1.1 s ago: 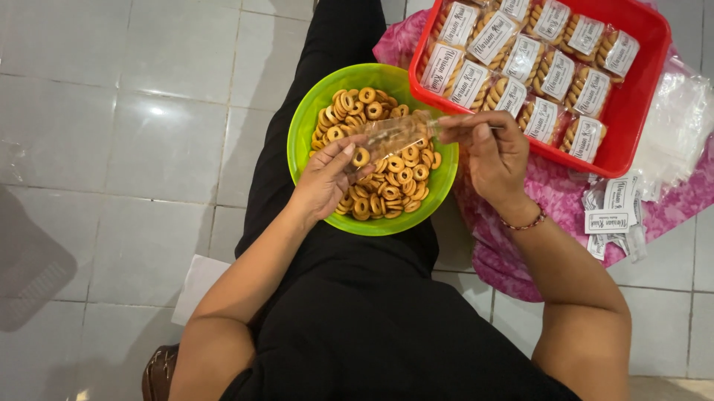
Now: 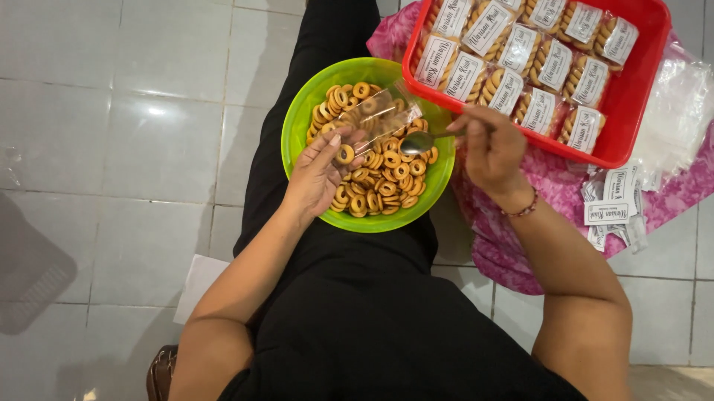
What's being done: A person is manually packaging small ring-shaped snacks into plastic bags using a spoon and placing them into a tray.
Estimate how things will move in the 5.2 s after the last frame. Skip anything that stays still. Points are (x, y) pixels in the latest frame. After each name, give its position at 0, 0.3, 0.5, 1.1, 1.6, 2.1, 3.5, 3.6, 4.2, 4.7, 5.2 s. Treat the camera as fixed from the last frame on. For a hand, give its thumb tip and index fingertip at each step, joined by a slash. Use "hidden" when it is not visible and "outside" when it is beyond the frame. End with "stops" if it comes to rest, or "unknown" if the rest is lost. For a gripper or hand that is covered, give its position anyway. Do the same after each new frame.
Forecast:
clear plastic bag: (376, 120) (377, 121) (376, 119) (377, 118) (376, 117) (375, 116) (377, 122) (379, 121) (392, 131) (399, 137) (396, 117)
metal spoon: (443, 135) (433, 135) (432, 133) (425, 134) (421, 138) (422, 138) (504, 101) (504, 99) (432, 133) (442, 133) (453, 108)
ring-shaped snack: hidden hidden hidden hidden hidden hidden (426, 99) (427, 94) (370, 143) (376, 153) (373, 142)
left hand: (336, 138)/(347, 127) (337, 139)/(347, 128) (336, 139)/(346, 127) (337, 139)/(347, 128) (335, 138)/(345, 127) (334, 137)/(345, 127) (340, 136)/(353, 127) (340, 137)/(354, 128) (361, 136)/(369, 127) (371, 151)/(374, 131) (363, 149)/(366, 130)
right hand: (476, 118)/(467, 107) (451, 125)/(446, 112) (452, 121)/(445, 110) (442, 116)/(432, 108) (445, 109)/(435, 107) (445, 116)/(437, 111) (576, 88)/(570, 75) (571, 87)/(565, 74) (473, 134)/(464, 123) (494, 137)/(473, 130) (534, 106)/(511, 102)

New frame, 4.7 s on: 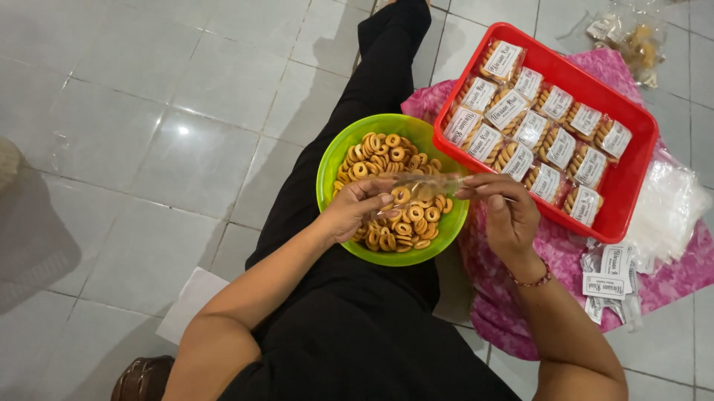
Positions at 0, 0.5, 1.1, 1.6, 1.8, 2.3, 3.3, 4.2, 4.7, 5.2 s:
clear plastic bag: (415, 190) (414, 174) (410, 176) (404, 173) (407, 170) (404, 171) (396, 164) (393, 172) stops
metal spoon: (457, 186) (466, 170) (447, 166) (433, 176) (437, 171) (443, 170) (509, 178) (431, 198) (430, 205) (420, 213)
ring-shaped snack: (400, 195) (396, 188) (380, 180) (367, 186) (369, 183) (368, 174) (358, 173) (352, 180) stops
left hand: (389, 198)/(393, 183) (383, 195)/(387, 181) (385, 197)/(387, 184) (387, 195)/(388, 182) (383, 190)/(387, 176) (375, 179)/(381, 176) (359, 179)/(371, 174) (356, 185)/(363, 180) stops
right hand: (500, 193)/(482, 188) (530, 176)/(511, 173) (507, 171)/(489, 170) (489, 176)/(467, 172) (494, 175)/(472, 171) (497, 173)/(474, 170) (576, 165)/(561, 155) (454, 182)/(443, 179) (451, 185)/(441, 183) (441, 190)/(430, 190)

